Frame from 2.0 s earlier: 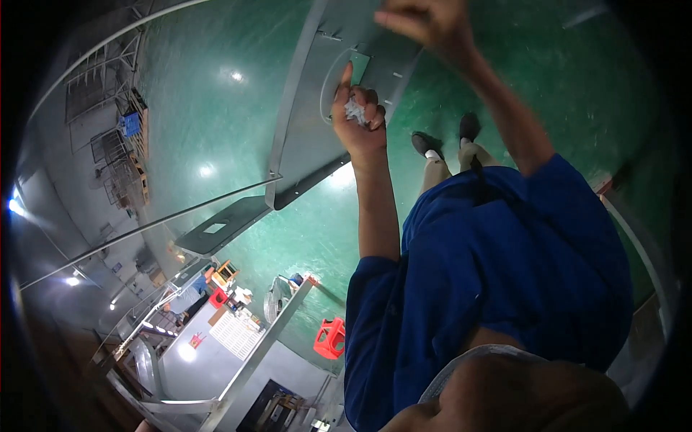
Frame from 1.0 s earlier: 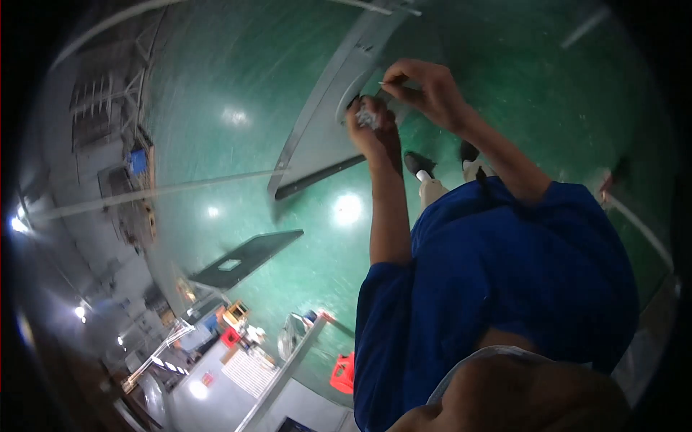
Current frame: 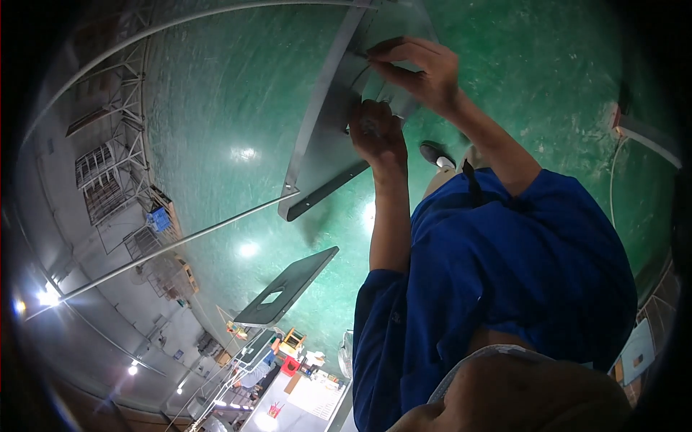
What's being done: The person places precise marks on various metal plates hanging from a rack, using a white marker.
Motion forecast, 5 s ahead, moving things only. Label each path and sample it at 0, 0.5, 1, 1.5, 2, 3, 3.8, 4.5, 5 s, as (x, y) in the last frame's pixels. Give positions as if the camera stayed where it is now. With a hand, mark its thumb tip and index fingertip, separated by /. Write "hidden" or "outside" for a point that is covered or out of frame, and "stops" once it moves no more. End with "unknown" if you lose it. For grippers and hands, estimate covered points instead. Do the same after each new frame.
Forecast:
bunch of small white caps: (371, 126) (363, 139) (373, 132) (385, 125) (384, 123) (419, 153) (380, 137) (394, 144) (403, 148)
gray metal plate with cutout: (365, 92) (344, 108) (355, 109) (371, 100) (375, 95) (360, 121) (368, 94) (359, 107) (359, 115)
left hand: (355, 105)/(368, 118) (348, 125)/(354, 98) (363, 128)/(377, 111) (365, 111)/(375, 100) (364, 108)/(366, 95) (404, 138)/(403, 121) (361, 119)/(359, 105) (396, 124)/(399, 112) (388, 128)/(385, 111)
right hand: (381, 63)/(383, 58) (368, 99)/(370, 88) (388, 145)/(376, 138) (381, 78)/(379, 72) (369, 45)/(360, 34) (416, 128)/(412, 126) (385, 65)/(381, 59) (399, 132)/(394, 127) (389, 85)/(386, 84)

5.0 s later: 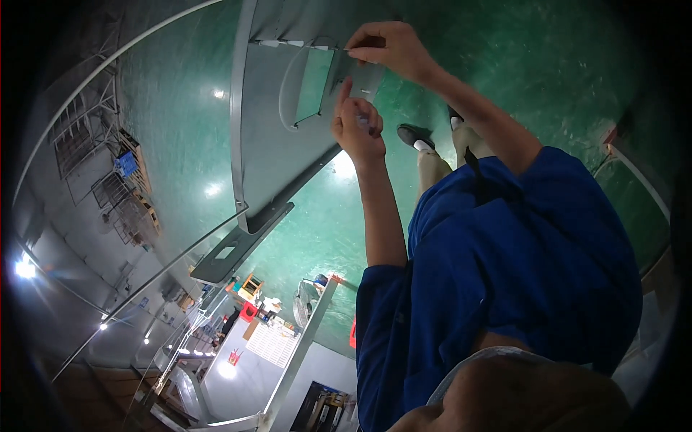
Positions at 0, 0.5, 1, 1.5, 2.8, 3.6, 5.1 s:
bunch of small white caps: (362, 121) (360, 125) (352, 136) hidden hidden (337, 176) hidden
gray metal plate with cutout: (314, 83) (320, 82) (305, 76) (305, 76) (326, 81) (288, 71) (322, 100)
left hand: (349, 97)/(350, 78) (347, 103)/(345, 83) (332, 116)/(347, 101) (343, 124)/(366, 111) (302, 174)/(307, 165) (314, 160)/(317, 137) (316, 185)/(318, 165)
right hand: (357, 51)/(355, 49) (362, 52)/(357, 43) (341, 47)/(342, 42) (366, 125)/(365, 119) (347, 106)/(344, 99) (332, 167)/(328, 157) (342, 105)/(341, 99)

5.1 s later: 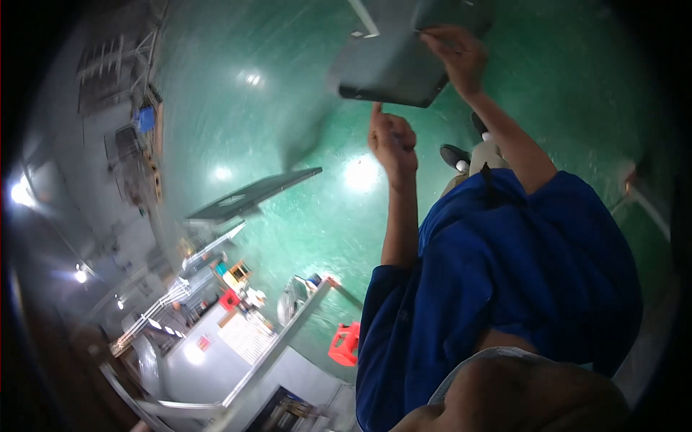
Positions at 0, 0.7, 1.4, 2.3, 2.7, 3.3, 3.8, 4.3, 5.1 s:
bunch of small white caps: hidden hidden hidden (259, 208) (246, 201) (243, 202) (242, 204) (251, 211) (254, 211)
gray metal plate with cutout: (411, 27) (396, 7) (437, 44) (437, 44) hidden hidden hidden hidden hidden
left hand: (377, 114)/(382, 98) (393, 89)/(394, 72) (329, 214)/(336, 204) (249, 203)/(250, 187) (238, 189)/(241, 194) (236, 190)/(239, 196) (231, 192)/(241, 195) (239, 200)/(251, 197) (241, 201)/(256, 191)
right hand: (429, 36)/(429, 31) outside (346, 230)/(337, 228) (247, 194)/(243, 195) (236, 176)/(234, 175) (228, 167)/(228, 163) (240, 200)/(242, 196) (251, 211)/(248, 206) (270, 201)/(271, 199)

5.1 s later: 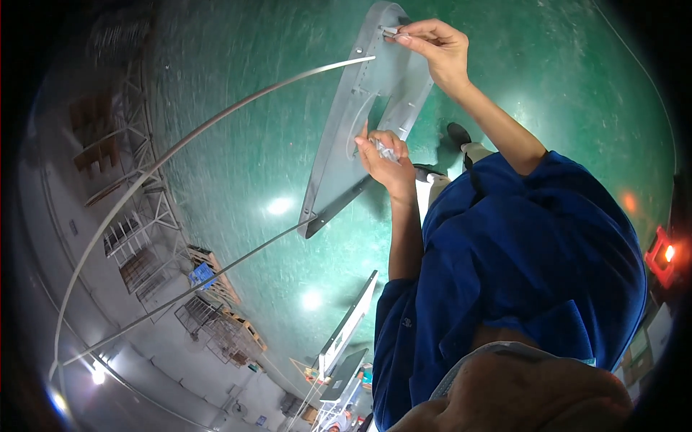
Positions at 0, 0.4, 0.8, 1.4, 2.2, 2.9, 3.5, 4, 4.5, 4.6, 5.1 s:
gray metal plate with cutout: (374, 114) (374, 117) (367, 118) (370, 117) (376, 123) (370, 121) (360, 120) (362, 126) (366, 131) stops
right hand: (404, 39)/(403, 31) (401, 46)/(405, 39) (392, 51)/(397, 46) (390, 149)/(387, 143) (379, 101)/(377, 93) (378, 108)/(374, 91) (384, 145)/(382, 140) (374, 101)/(370, 94) (377, 105)/(377, 98) (378, 106)/(379, 99) (382, 99)/(384, 92)

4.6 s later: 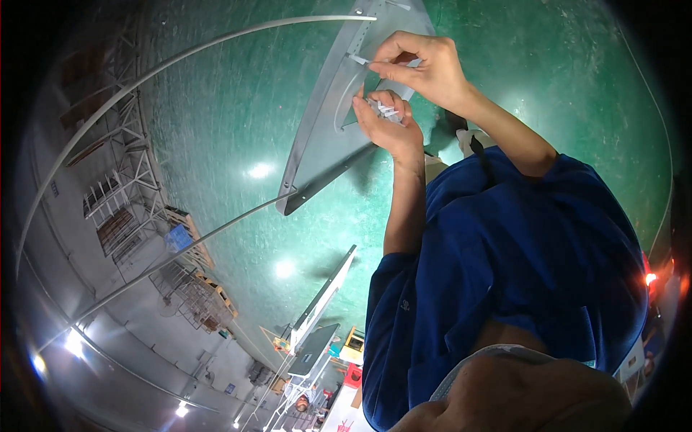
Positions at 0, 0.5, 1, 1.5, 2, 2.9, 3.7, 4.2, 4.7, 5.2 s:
bunch of small white caps: (385, 109) (386, 112) (381, 115) (381, 114) (383, 119) (389, 138) (382, 128) (388, 154) (379, 166) (385, 195)
gray metal plate with cutout: (362, 92) (363, 92) (368, 95) (371, 97) (376, 104) (369, 108) (364, 104) (363, 107) (347, 114) (347, 114)
left hand: (356, 97)/(366, 78) (355, 96)/(367, 77) (352, 98)/(368, 76) (352, 95)/(369, 75) (357, 101)/(374, 78) (374, 112)/(385, 103) (373, 106)/(368, 90) (370, 127)/(395, 120) (350, 138)/(389, 143) (376, 151)/(403, 159)
right hand: (380, 66)/(382, 59) (386, 58)/(389, 51) (396, 71)/(394, 65) (393, 71)/(394, 62) (397, 122)/(393, 114) (409, 94)/(411, 92) (398, 77)/(402, 72) (388, 67)/(393, 63) (381, 157)/(381, 146) (407, 173)/(406, 168)

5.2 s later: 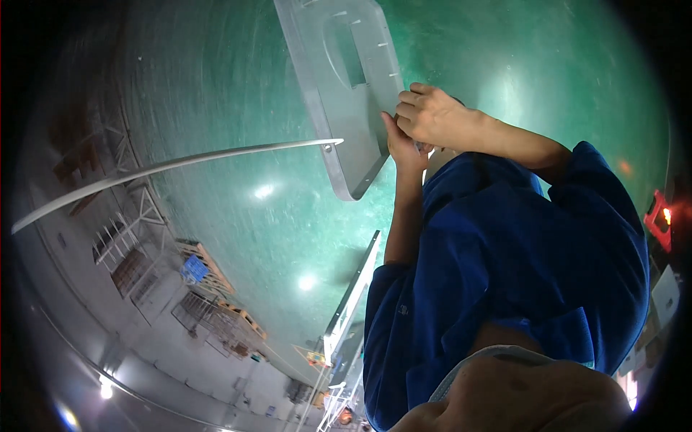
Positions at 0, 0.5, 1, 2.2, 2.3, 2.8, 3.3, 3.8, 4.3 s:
bunch of small white caps: (399, 157) (412, 188) (394, 174) hidden hidden (408, 148) (411, 147) hidden hidden
gray metal plate with cutout: (348, 52) (348, 52) (350, 51) (330, 69) (335, 62) (374, 35) (371, 40) (358, 108) (344, 153)
left hand: (378, 114)/(410, 116) (391, 168)/(397, 158) (370, 159)/(382, 162) (386, 150)/(385, 149) (385, 149)/(386, 146) (390, 136)/(399, 135) (392, 134)/(402, 136) (384, 146)/(383, 134) (386, 250)/(381, 233)
right hand: (418, 126)/(416, 120) (377, 77)/(371, 72) (369, 71)/(363, 69) (397, 164)/(388, 158) (399, 162)/(388, 156) (403, 56)/(397, 53) (398, 54)/(391, 47) (380, 48)/(378, 47) (407, 254)/(400, 250)

